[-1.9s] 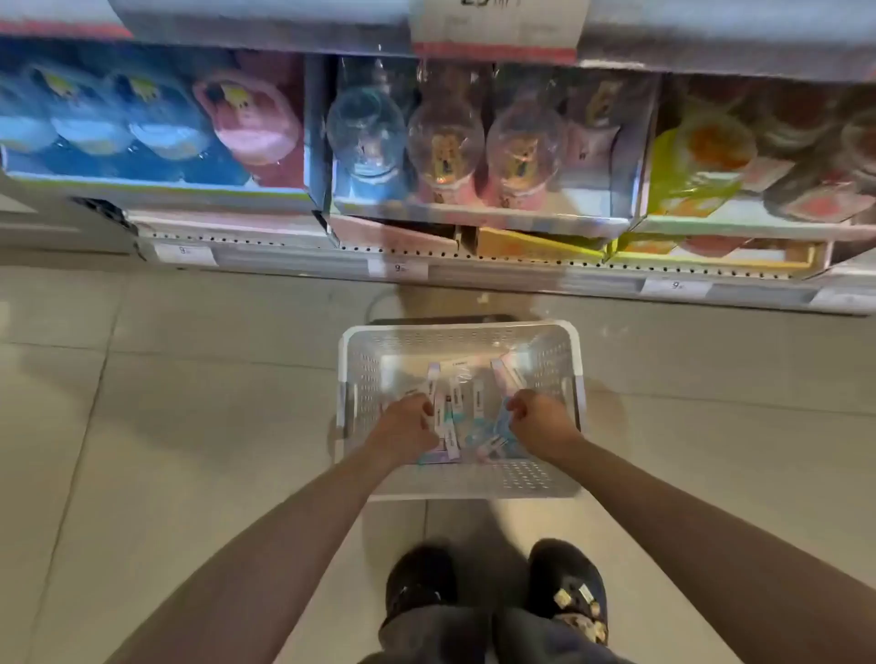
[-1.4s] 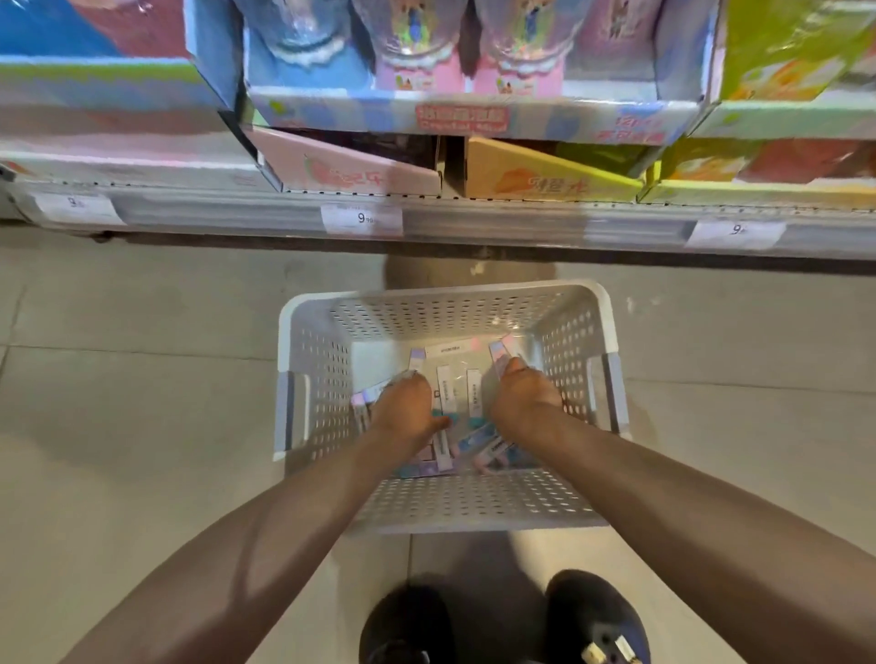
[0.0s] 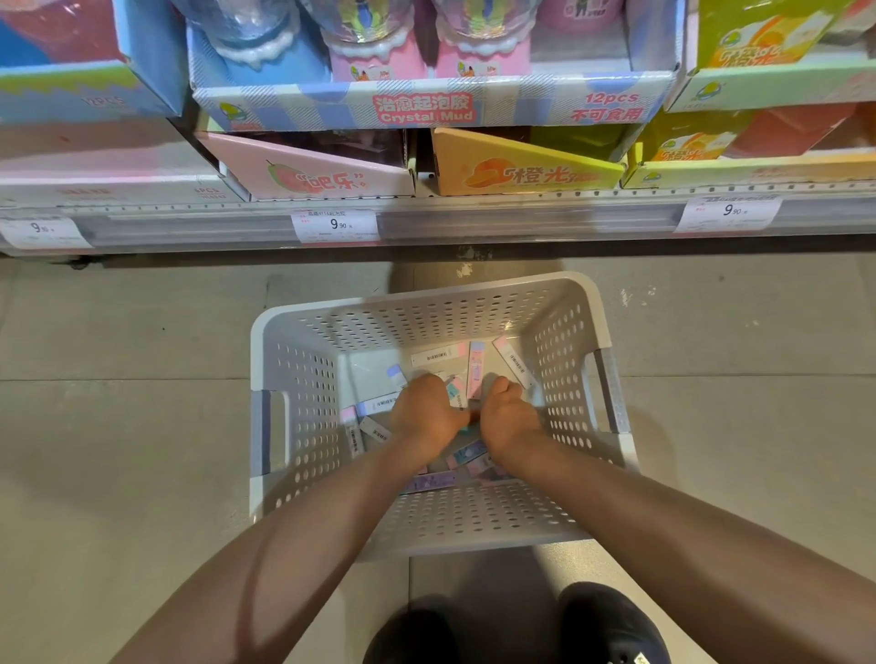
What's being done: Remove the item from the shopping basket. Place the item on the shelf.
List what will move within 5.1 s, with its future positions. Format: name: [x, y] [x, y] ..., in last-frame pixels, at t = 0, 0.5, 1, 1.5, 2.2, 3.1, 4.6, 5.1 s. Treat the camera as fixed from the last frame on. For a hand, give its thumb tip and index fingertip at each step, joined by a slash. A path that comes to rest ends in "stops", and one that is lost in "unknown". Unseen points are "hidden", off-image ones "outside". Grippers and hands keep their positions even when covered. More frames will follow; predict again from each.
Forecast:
slim pink and teal pack: hidden hidden [480, 364] [526, 39] hidden hidden hidden hidden
slim purple pack with blue cap: hidden [461, 397] [446, 366] [296, 84] hidden hidden hidden hidden
left hand: [475, 409]/[446, 398] [459, 407]/[447, 401] [450, 384]/[448, 389] [345, 158]/[351, 204] unknown
right hand: [499, 407]/[506, 383] [498, 395]/[505, 385] [465, 374]/[478, 369] [422, 136]/[473, 115] unknown

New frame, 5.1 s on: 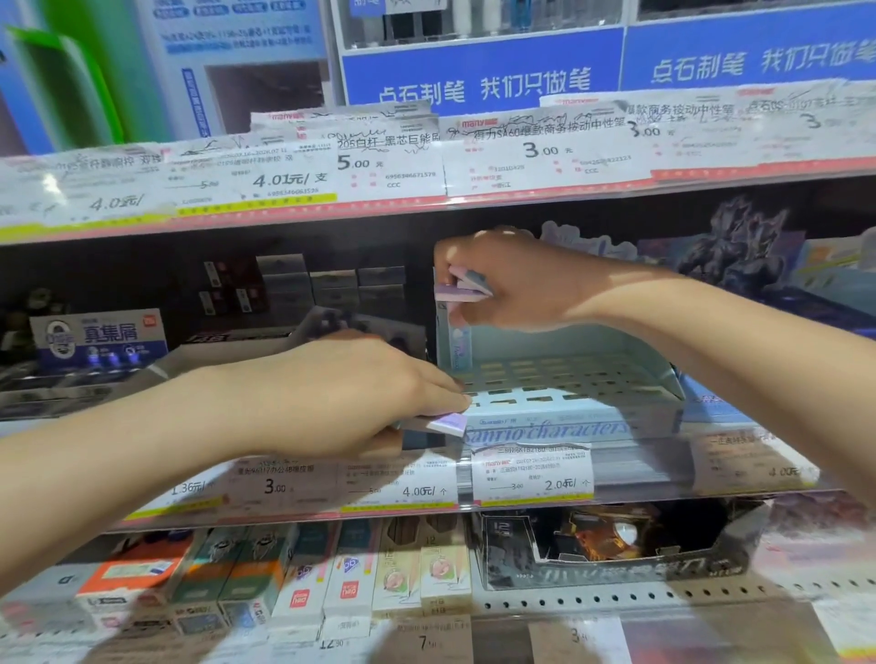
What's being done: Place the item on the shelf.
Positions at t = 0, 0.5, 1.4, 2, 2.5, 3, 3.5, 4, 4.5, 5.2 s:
slim lilac pack with teal cap: [460, 294] [463, 329] [464, 314] [450, 314] [480, 272] [482, 305] [463, 329] [460, 336] [463, 347] [463, 347]
slim teal pack with pink cap: [472, 281] hidden hidden [504, 287] [563, 282] [526, 271] [501, 297] [497, 302] [511, 325] [522, 321]
slim purple pack with blue cap: hidden [438, 424] [408, 299] [388, 285] [402, 275] [465, 410] [446, 427] [444, 423] [441, 420] [427, 300]
right hand: [444, 318]/[452, 291] [458, 333]/[449, 313] [456, 324]/[438, 301] [469, 302]/[463, 302] [500, 262]/[495, 248] [479, 281]/[469, 262] [459, 309]/[453, 290] [455, 317]/[445, 297] [462, 340]/[444, 320] [473, 263]/[471, 244]

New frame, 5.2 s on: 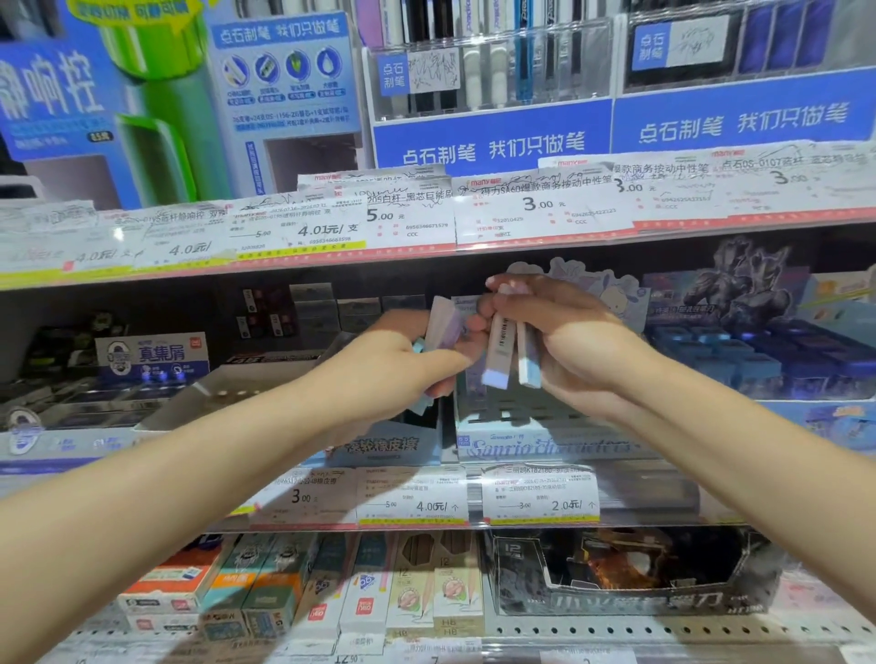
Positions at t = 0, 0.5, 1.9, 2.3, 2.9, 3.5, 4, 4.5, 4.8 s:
slim pink pack with lilac cap: [500, 349] [487, 325] [476, 364] [475, 378] [475, 376] hidden hidden hidden hidden
slim teal pack with pink cap: [528, 349] [566, 333] [513, 338] [512, 357] [529, 351] [484, 368] [473, 376] [475, 381] hidden
slim purple pack with blue cap: [442, 329] [428, 334] hidden hidden [439, 434] [439, 445] [442, 437] [443, 429] [441, 369]
left hand: [477, 351]/[431, 393] [462, 343]/[426, 369] unknown
right hand: [484, 296]/[482, 280] [520, 274]/[506, 267] [459, 352]/[471, 330] [466, 370]/[468, 360] [499, 327]/[475, 321] [478, 353]/[482, 332] [463, 365]/[464, 347] [529, 370]/[463, 366] [493, 334]/[456, 316]

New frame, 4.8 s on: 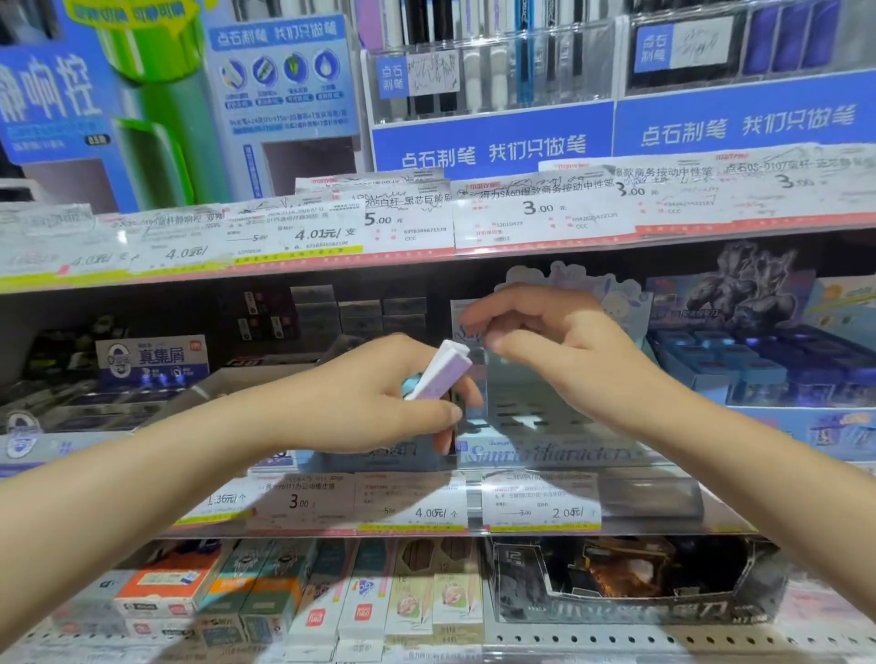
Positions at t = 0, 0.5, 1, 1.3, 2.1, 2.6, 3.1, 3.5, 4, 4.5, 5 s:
slim purple pack with blue cap: [441, 374] [470, 364] [481, 397] [514, 383] [478, 397] stops
slim purple pack with blue cap: hidden hidden [421, 361] [425, 364] [441, 452] [439, 392] [479, 381] [477, 405] [516, 333] [502, 356] [505, 369]
slim purple pack with blue cap: [412, 387] [396, 402] [390, 403] [394, 384] [400, 399] [404, 409] [341, 447] [415, 364] hidden hidden hidden
left hand: [461, 408]/[480, 412] [486, 402]/[462, 433] [454, 390]/[448, 423] [451, 387]/[424, 429] [399, 480]/[459, 463] [463, 415]/[461, 439] [465, 365]/[461, 412] [489, 411]/[482, 413] [417, 375]/[513, 340] [418, 376]/[511, 354] [419, 380]/[514, 353]
right hand: [493, 339]/[455, 320] [475, 365]/[461, 351] [487, 399]/[477, 377] [496, 377]/[459, 334] [478, 375]/[466, 368] [495, 358]/[464, 333] [511, 398]/[525, 383] [490, 420]/[467, 375] [509, 321]/[506, 292] [502, 346]/[498, 323] [514, 348]/[498, 341]

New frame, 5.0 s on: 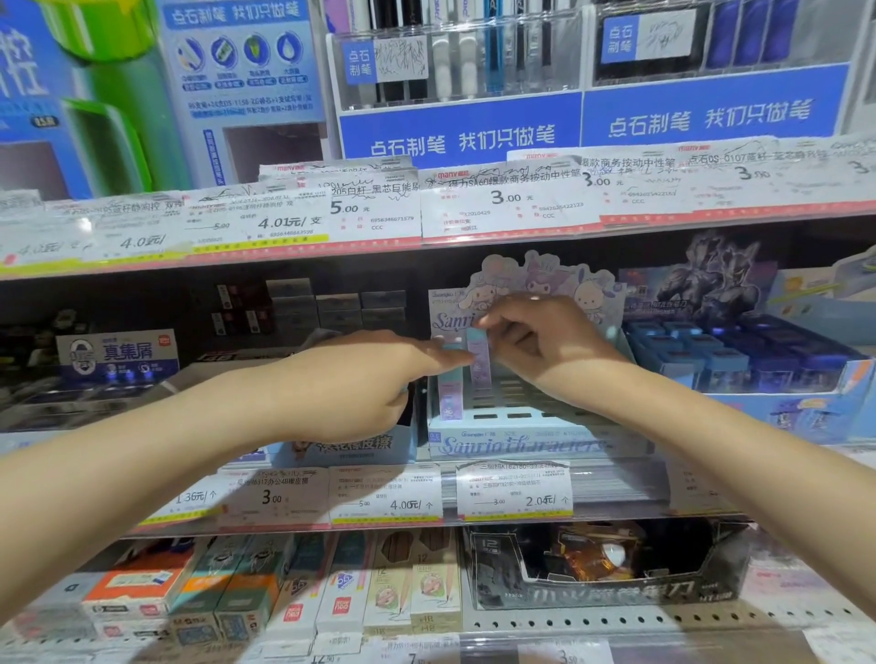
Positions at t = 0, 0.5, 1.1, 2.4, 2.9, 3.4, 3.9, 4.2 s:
slim purple pack with blue cap: hidden [392, 342] [372, 414] [483, 350] [483, 368] stops
left hand: [393, 371]/[488, 344] [414, 360]/[455, 327] [405, 390]/[441, 362] [418, 400]/[481, 379] unknown
right hand: [490, 339]/[473, 332] [514, 338]/[474, 306] [409, 368]/[424, 349] [482, 319]/[473, 307] [481, 346]/[479, 337] [529, 345]/[478, 310] [560, 458]/[546, 451] outside

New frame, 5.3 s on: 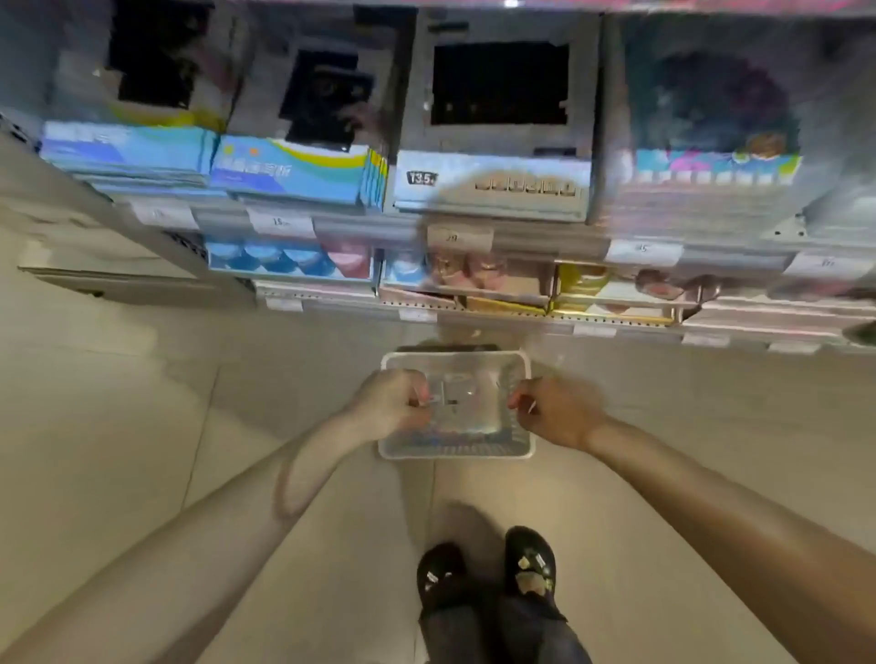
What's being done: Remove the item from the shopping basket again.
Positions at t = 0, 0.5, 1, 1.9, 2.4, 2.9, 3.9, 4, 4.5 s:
bunch of slim purple and blue packs: hidden [446, 439] [446, 439] [453, 428] [432, 426] [433, 424] [420, 412] [417, 406] [389, 378]
bunch of slim teal and pink packs: hidden [471, 433] [471, 433] [472, 433] [472, 433] [473, 436] [463, 408] [462, 400] [453, 365]
left hand: [430, 414]/[428, 408] [432, 432]/[437, 432] [435, 427]/[426, 431] [442, 431]/[439, 433] [430, 417]/[434, 422] [431, 408]/[431, 417] [424, 407]/[428, 405] [425, 402]/[427, 402] [426, 357]/[415, 369]
right hand: [517, 407]/[506, 398] [487, 433]/[481, 425] [474, 434]/[459, 410] [470, 428]/[470, 425] [476, 443]/[481, 435] [484, 439]/[480, 431] [460, 409]/[461, 405] [458, 401]/[458, 398] [444, 354]/[462, 364]

